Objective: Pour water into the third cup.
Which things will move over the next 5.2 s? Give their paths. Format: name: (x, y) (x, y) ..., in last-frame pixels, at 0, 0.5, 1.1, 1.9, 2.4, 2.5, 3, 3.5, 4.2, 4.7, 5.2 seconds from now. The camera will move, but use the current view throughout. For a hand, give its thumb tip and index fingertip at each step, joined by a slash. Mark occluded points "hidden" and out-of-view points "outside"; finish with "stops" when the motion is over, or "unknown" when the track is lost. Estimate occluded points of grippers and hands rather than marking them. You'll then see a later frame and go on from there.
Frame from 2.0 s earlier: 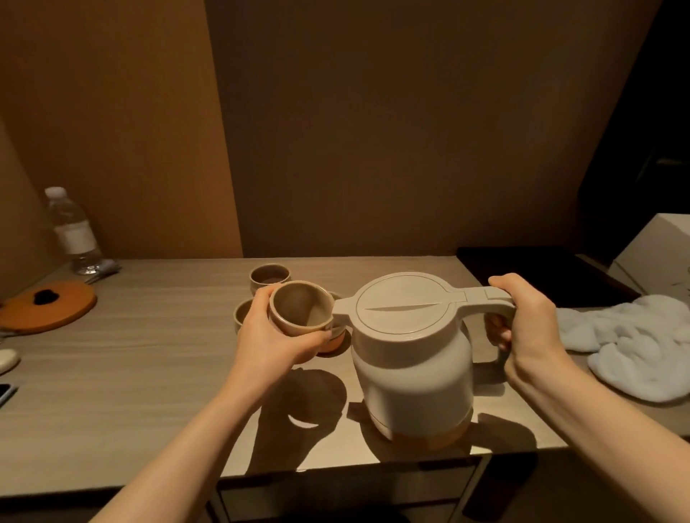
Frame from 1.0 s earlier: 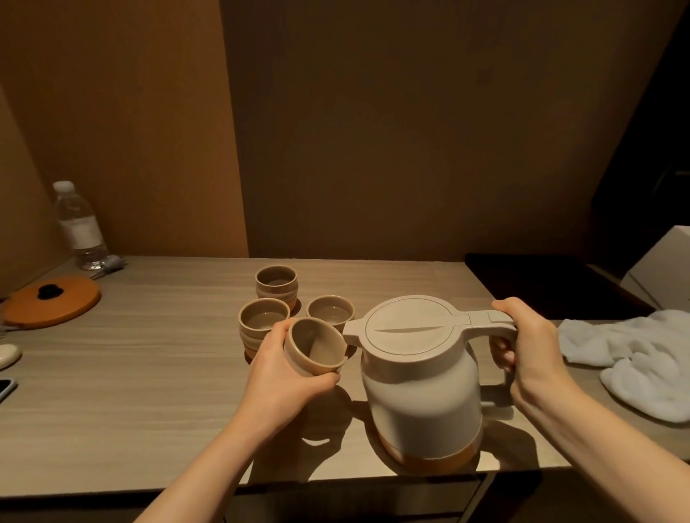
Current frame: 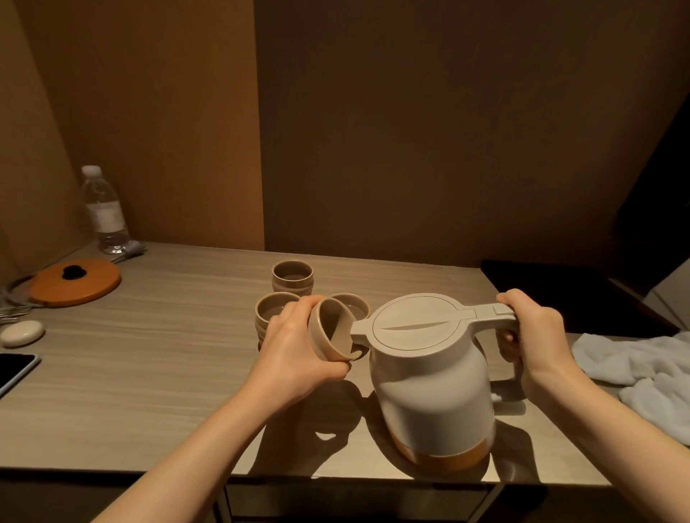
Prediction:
white kettle with orange bottom: (432, 383) (421, 378) (411, 373) (402, 372) (398, 369) (398, 370) (396, 370) (392, 370) stops
ribbed ceramic cup: (328, 331) (320, 335) (305, 346) (298, 352) (295, 353) (295, 353) (293, 355) (290, 358) (288, 361) stops
left hand: (351, 369)/(328, 301) (342, 373)/(321, 303) (332, 380)/(303, 314) (323, 388)/(297, 320) (323, 389)/(295, 321) (322, 389)/(294, 322) (319, 392)/(291, 322) (319, 396)/(288, 325) (317, 399)/(286, 329) stops
right hand: (495, 297)/(495, 326) (474, 284)/(475, 316) (450, 274)/(445, 308) (432, 268)/(435, 305) (425, 266)/(428, 302) (424, 266)/(428, 302) (419, 264)/(424, 301) (414, 266)/(421, 306) (411, 267)/(417, 306) stops

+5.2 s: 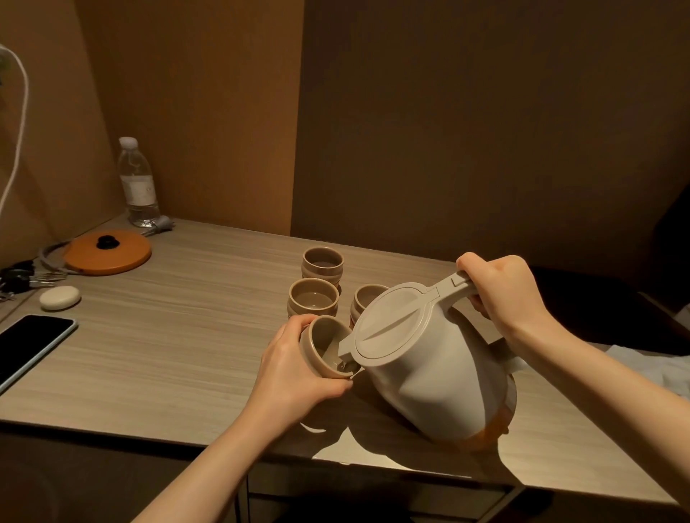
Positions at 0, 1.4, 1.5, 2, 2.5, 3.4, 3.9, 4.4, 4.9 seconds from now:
ribbed ceramic cup: (325, 348) (319, 352) (319, 352) (318, 353) (316, 356) (313, 358) stops
left hand: (355, 388)/(323, 317) (350, 391)/(318, 321) (350, 391)/(319, 322) (349, 391)/(318, 323) (347, 393)/(316, 327) (345, 395)/(311, 330) stops
right hand: (460, 262)/(466, 302) (451, 260)/(459, 301) (450, 260)/(460, 301) (448, 260)/(459, 300) (444, 259)/(455, 301) (436, 257)/(445, 300) stops

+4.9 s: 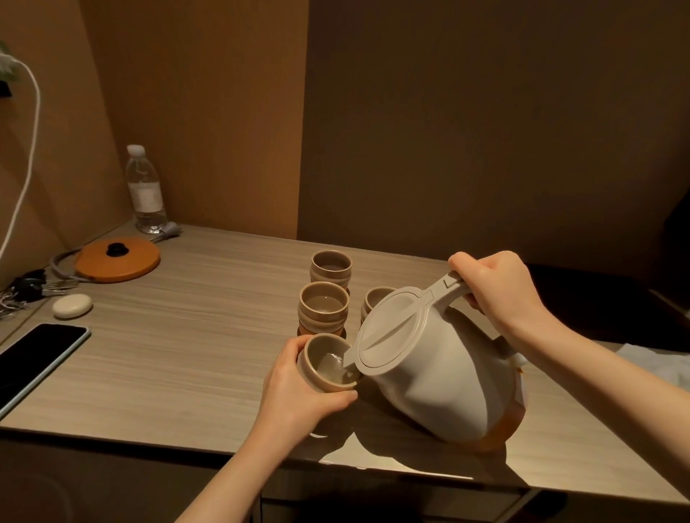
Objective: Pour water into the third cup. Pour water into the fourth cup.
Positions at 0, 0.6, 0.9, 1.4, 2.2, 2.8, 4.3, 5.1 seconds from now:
white kettle with orange bottom: (440, 369) (464, 371) (477, 375) (495, 383) (521, 313) (508, 299) (492, 316) (499, 317)
ribbed ceramic cup: (327, 364) (353, 358) (368, 359) (388, 355) (410, 247) (394, 261) (385, 274) (385, 274)
ribbed ceramic cup: (331, 269) (331, 269) (331, 269) (331, 269) (331, 269) (331, 269) (335, 272) (334, 252)
left hand: (360, 398)/(323, 338) (386, 389)/(344, 328) (399, 390)/(359, 329) (416, 381)/(377, 320) (436, 245)/(398, 210) (412, 265)/(382, 239) (351, 278)/(319, 249) (352, 258)/(320, 232)
right hand: (452, 260)/(461, 301) (508, 270)/(514, 311) (537, 282)/(541, 318) (573, 307)/(576, 339) (618, 250)/(608, 269) (587, 245)/(581, 262) (568, 256)/(566, 275) (581, 252)/(577, 274)

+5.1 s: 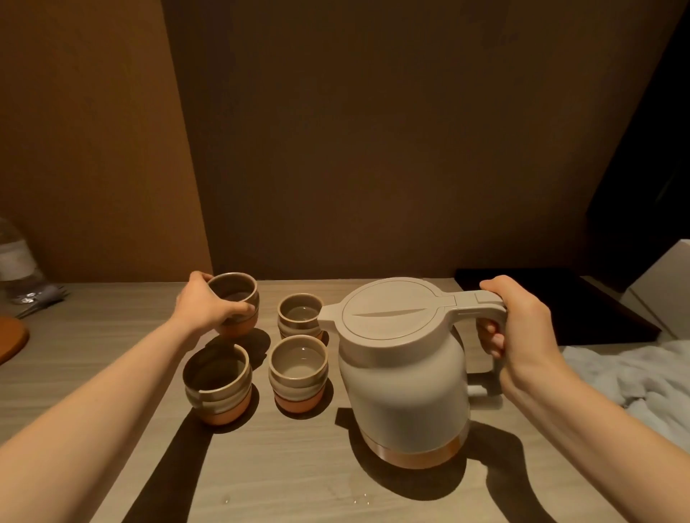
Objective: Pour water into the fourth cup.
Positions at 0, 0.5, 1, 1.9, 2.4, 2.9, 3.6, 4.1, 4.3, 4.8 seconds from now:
white kettle with orange bottom: (404, 372) (421, 401) (406, 449) (387, 476) (378, 471) (361, 470) (346, 465) (330, 471) (324, 472) (317, 473)
ribbed ceramic cup: (234, 303) (229, 287) (223, 432) (234, 471) (225, 444) (208, 451) (196, 460) (183, 471) (179, 475) (169, 484)
left hand: (254, 308)/(216, 280) (259, 286)/(213, 245) (270, 428)/(228, 358) (277, 481)/(240, 398) (273, 469)/(238, 380) (252, 477)/(229, 379) (238, 486)/(217, 393) (228, 500)/(206, 404) (226, 505)/(201, 409) (225, 513)/(196, 418)
right hand: (483, 282)/(479, 311) (530, 288)/(522, 324) (500, 320)/(503, 367) (466, 355)/(460, 397) (440, 343)/(443, 385) (409, 334)/(415, 378) (376, 321)/(382, 372) (348, 323)/(358, 376) (338, 326)/(348, 378) (324, 322)/(331, 380)

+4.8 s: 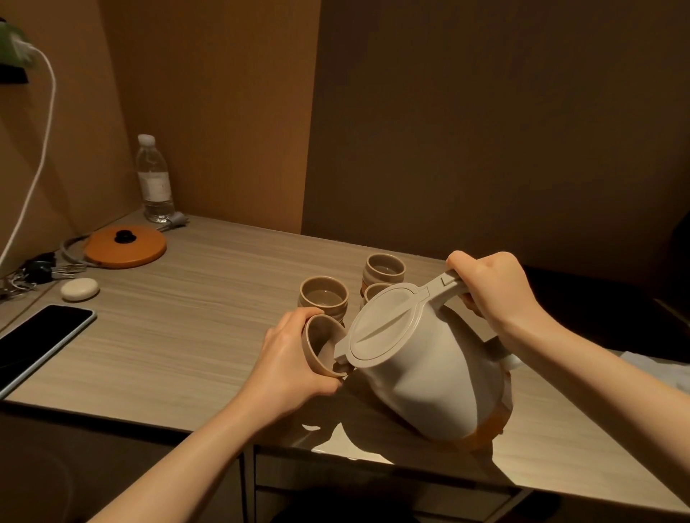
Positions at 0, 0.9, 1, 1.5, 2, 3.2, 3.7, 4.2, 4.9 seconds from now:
white kettle with orange bottom: (429, 364) (425, 366) (425, 366) (423, 365) (421, 365) (417, 365) (416, 365) (415, 364) (414, 359)
ribbed ceramic cup: (322, 346) (319, 351) (318, 350) (317, 352) stops
left hand: (343, 385)/(327, 315) (342, 390)/(325, 322) (342, 391)/(324, 320) (342, 390)/(322, 322) (340, 390)/(320, 322) (337, 394)/(317, 326) (338, 394)/(316, 326) (337, 395)/(315, 328) (335, 389)/(317, 322)
right hand: (448, 258)/(452, 299) (438, 257)/(447, 296) (440, 257)/(450, 296) (436, 255)/(445, 296) (430, 256)/(439, 296) (421, 252)/(429, 294) (419, 254)/(427, 296) (419, 254)/(426, 294) (419, 248)/(432, 291)

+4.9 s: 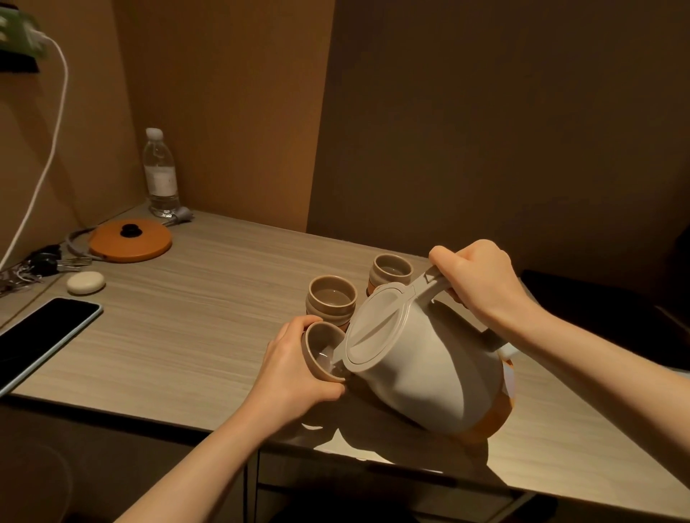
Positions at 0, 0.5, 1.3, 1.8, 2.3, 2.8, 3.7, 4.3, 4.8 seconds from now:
white kettle with orange bottom: (428, 361) (434, 358) (444, 356) (444, 356) (451, 354) (462, 359) (512, 366) (515, 323) (496, 293)
ribbed ceramic cup: (323, 353) (326, 352) (335, 355) (336, 356) (339, 353) (347, 356) (391, 336) (407, 284) (366, 243)
left hand: (345, 389)/(328, 322) (349, 389)/(331, 321) (360, 392)/(341, 326) (363, 393)/(340, 326) (368, 391)/(344, 326) (376, 394)/(349, 328) (421, 357)/(381, 295) (432, 294)/(397, 245) (388, 243)/(354, 211)
right hand: (434, 250)/(448, 293) (432, 246)/(447, 290) (436, 247)/(455, 285) (434, 247)/(451, 284) (437, 242)/(457, 284) (457, 244)/(472, 286) (589, 266)/(585, 298) (622, 250)/(616, 277) (581, 229)/(578, 253)

